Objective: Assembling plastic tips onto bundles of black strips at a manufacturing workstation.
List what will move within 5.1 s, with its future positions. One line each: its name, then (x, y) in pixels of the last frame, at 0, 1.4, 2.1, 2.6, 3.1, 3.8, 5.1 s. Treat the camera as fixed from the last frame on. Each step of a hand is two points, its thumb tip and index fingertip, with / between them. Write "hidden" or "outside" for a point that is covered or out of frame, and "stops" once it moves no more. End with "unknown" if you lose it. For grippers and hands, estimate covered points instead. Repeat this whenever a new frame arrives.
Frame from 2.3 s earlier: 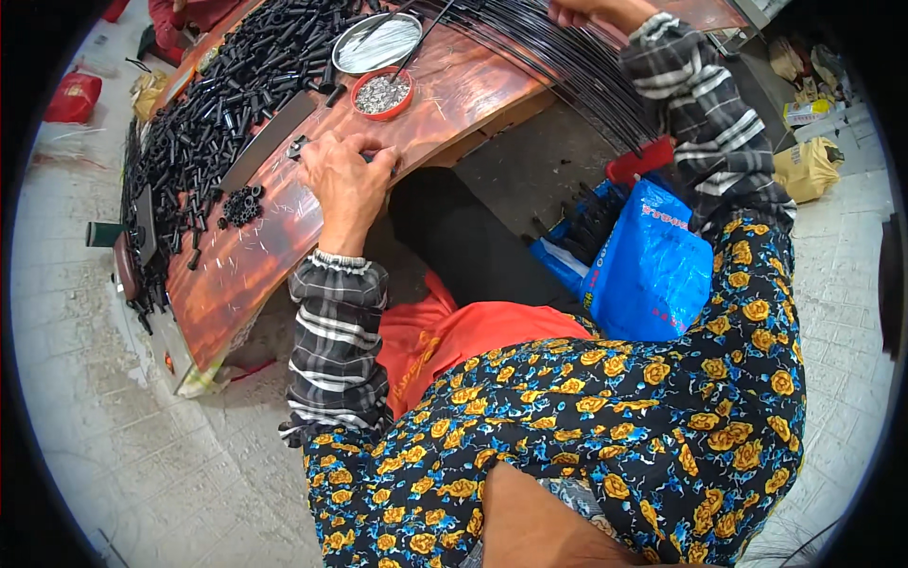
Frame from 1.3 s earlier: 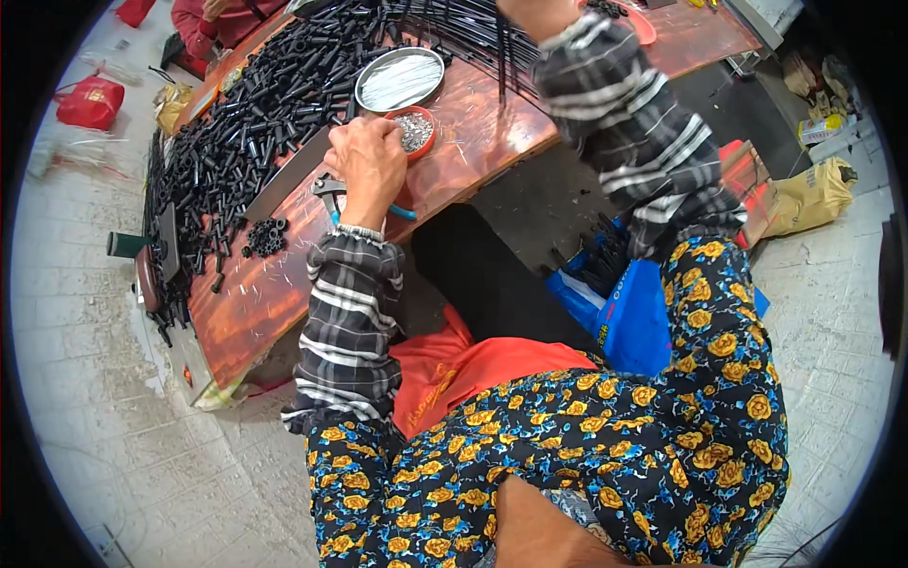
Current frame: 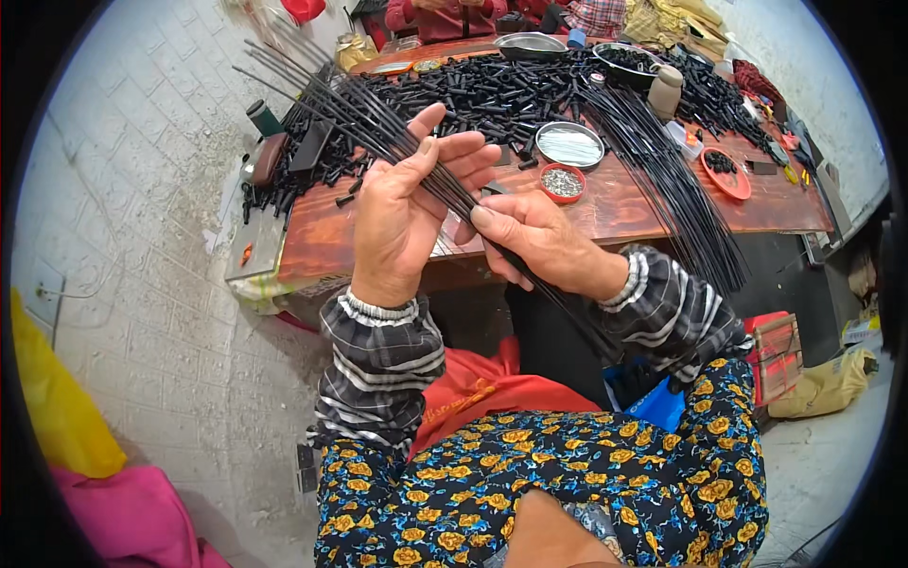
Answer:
bundle of long black ribs: (433, 177) (436, 188) (381, 176) (434, 163) (444, 164) (420, 184) (453, 147)
blue-handled pliers: (495, 212) (495, 212) (495, 212) (495, 212) (498, 214) (501, 217) (538, 201)
left hand: (418, 137)/(438, 114) (419, 160)/(436, 148) (389, 169)/(387, 140) (415, 135)/(432, 122) (441, 146)/(448, 123) (403, 146)/(423, 129) (434, 56)/(452, 53)
right hand: (475, 215)/(470, 252) (479, 199)/(484, 216) (572, 14)/(556, 35) (472, 163)/(481, 182) (477, 206)/(482, 209) (478, 222)/(486, 210) (442, 157)/(448, 165)

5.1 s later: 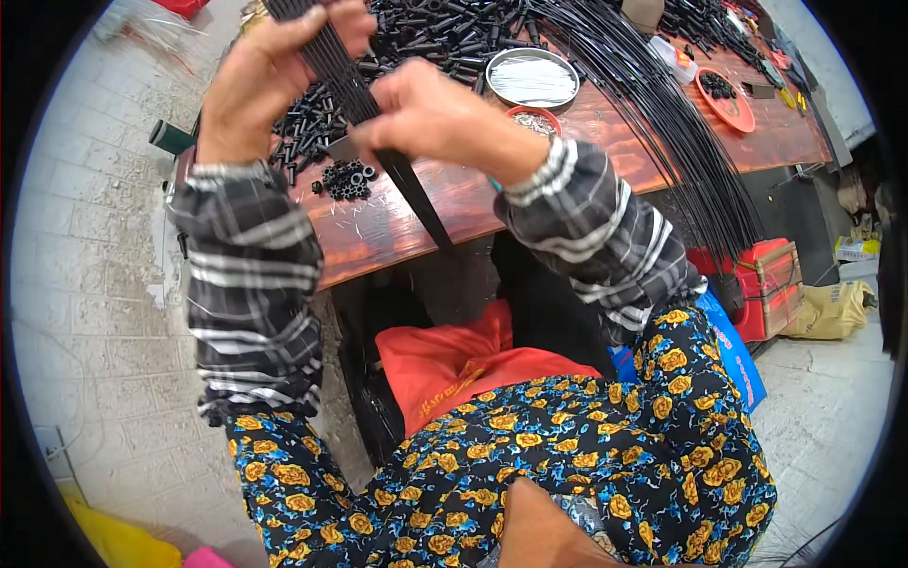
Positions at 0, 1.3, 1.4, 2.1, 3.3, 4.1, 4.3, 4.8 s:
bundle of long black ribs: (372, 125) (434, 230) (434, 228) (444, 215) (428, 237) stops
left hand: (310, 9)/outside (363, 131)/(393, 120) (368, 131)/(395, 118) (375, 130)/(404, 115) (385, 122)/(410, 111) (396, 117)/(421, 106) (406, 119)/(430, 108) (421, 131)/(433, 106)
right hand: (361, 141)/(373, 148) (473, 289)/(480, 280) (483, 294)/(493, 285) (542, 75)/(538, 73) (455, 98)/(401, 95) (457, 84)/(411, 85) stops

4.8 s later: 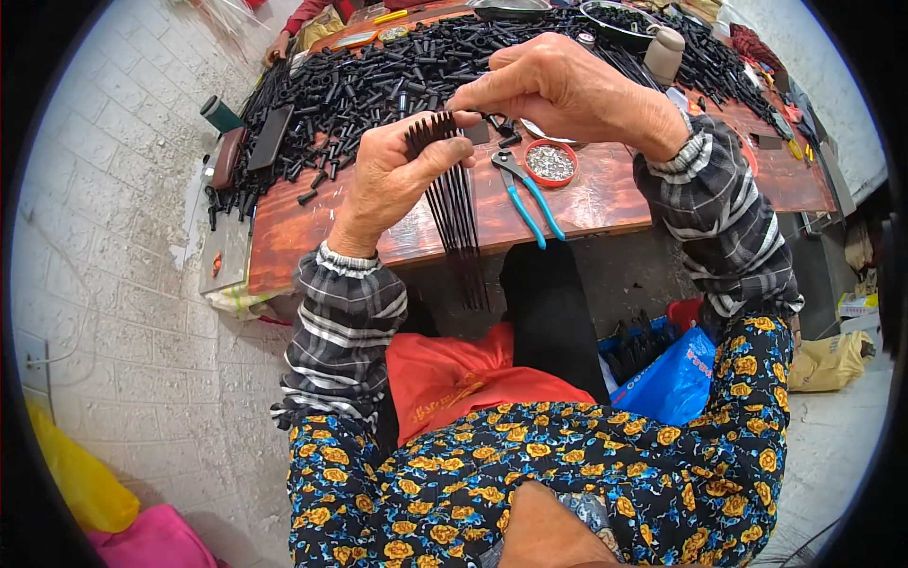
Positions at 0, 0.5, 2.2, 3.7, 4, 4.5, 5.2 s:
bundle of long black ribs: (457, 227) (456, 229) (459, 221) (465, 255) hidden hidden hidden
thin silver wire: (440, 112) (441, 113) (423, 128) (380, 241) hidden hidden hidden
thin silver wire: hidden hidden hidden (546, 97) (462, 126) stops
left hand: (460, 140)/(471, 124) (463, 130)/(473, 128) (424, 141)/(428, 108) (482, 202)/(459, 154) unknown
right hand: (491, 102)/(455, 104) (496, 97)/(454, 98) (432, 229)/(433, 219) (548, 103)/(546, 104) (480, 128)/(469, 122) (472, 131)/(455, 124) (483, 118)/(471, 115)

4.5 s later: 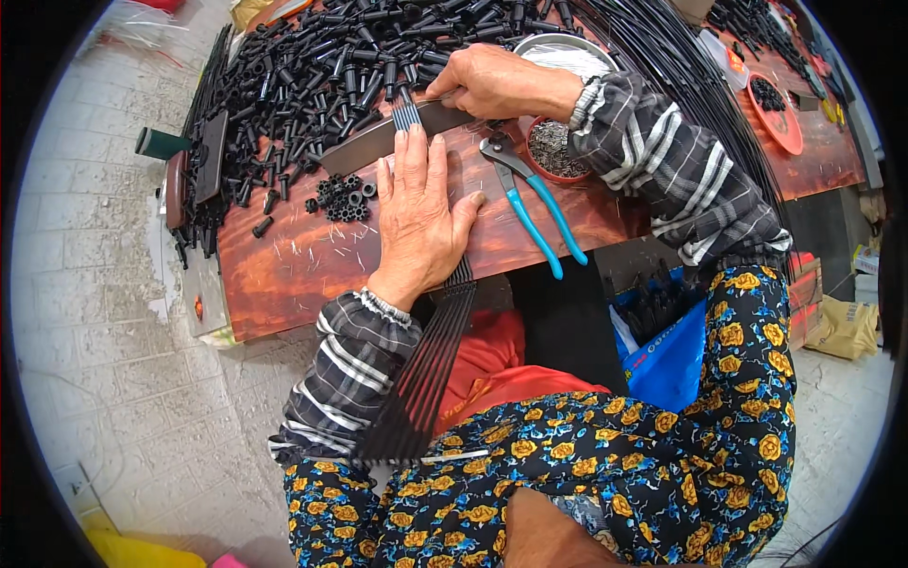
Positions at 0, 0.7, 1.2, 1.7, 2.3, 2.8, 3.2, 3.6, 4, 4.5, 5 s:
thin silver wire: hidden hidden (366, 444) (352, 416) (350, 347) (356, 366) (369, 363) (383, 377) (397, 380) (415, 383) (435, 367)
thin silver wire: (426, 98) (432, 94) (424, 95) (411, 102) (412, 102) (411, 101) (404, 105) (398, 109) (406, 106) stops
right hand: (448, 102)/(424, 96) (460, 80)/(444, 77) (452, 92)/(429, 94) (439, 94)/(414, 100) (435, 94)/(419, 96) (424, 102)/(414, 101) (429, 97)/(416, 99) (423, 98)/(413, 102) (431, 98)/(422, 98) (434, 98)/(425, 99) (436, 98)/(414, 102)

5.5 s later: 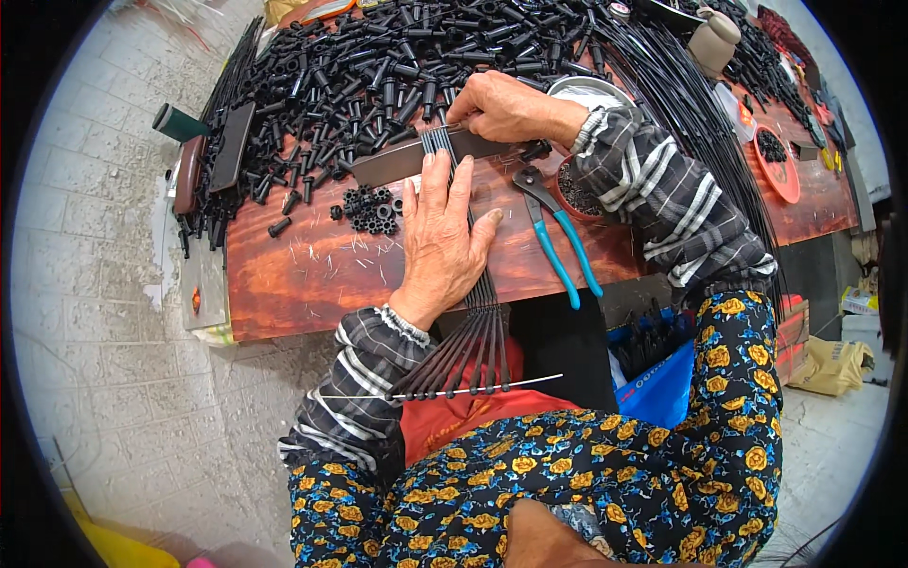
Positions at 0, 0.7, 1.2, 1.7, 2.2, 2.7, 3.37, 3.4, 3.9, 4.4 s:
thin silver wire: (456, 376) (468, 364) (453, 375) (456, 390) (418, 330) (412, 358) (400, 390) (395, 392) (379, 396) (363, 447)
thin silver wire: (443, 126) (437, 126) (436, 127) (456, 123) (532, 88) (582, 105) hidden hidden hidden hidden
thin silver wire: hidden hidden hidden hidden hidden hidden (592, 104) (588, 103) (521, 111) (459, 122)
right hand: (477, 124)/(450, 122) (458, 124)/(442, 120) (452, 126)/(443, 120) (473, 122)/(467, 117) (542, 97)/(541, 84) (595, 102)/(595, 98) (605, 102)/(601, 100) (606, 100)/(600, 99) (540, 113)/(527, 103) (499, 124)/(463, 115)

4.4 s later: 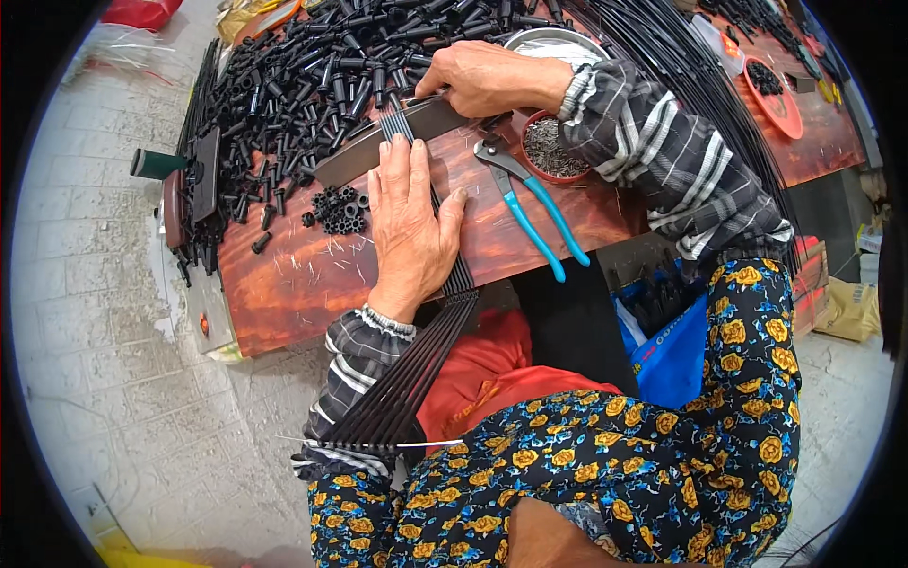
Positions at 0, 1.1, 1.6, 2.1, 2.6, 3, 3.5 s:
bundle of long black ribs: (458, 287) (476, 280) hidden hidden hidden (461, 285) hidden
thin silver wire: (366, 444) (375, 438) hidden hidden hidden (381, 431) hidden
thin silver wire: (416, 102) (435, 89) (407, 102) (406, 103) (401, 103) (399, 106) (387, 107)
right hand: (457, 96)/(420, 94) (458, 89)/(419, 90) (454, 87)/(412, 94) (451, 86)/(411, 93) (444, 86)/(404, 94) (438, 83)/(405, 94) (416, 87)/(389, 89)

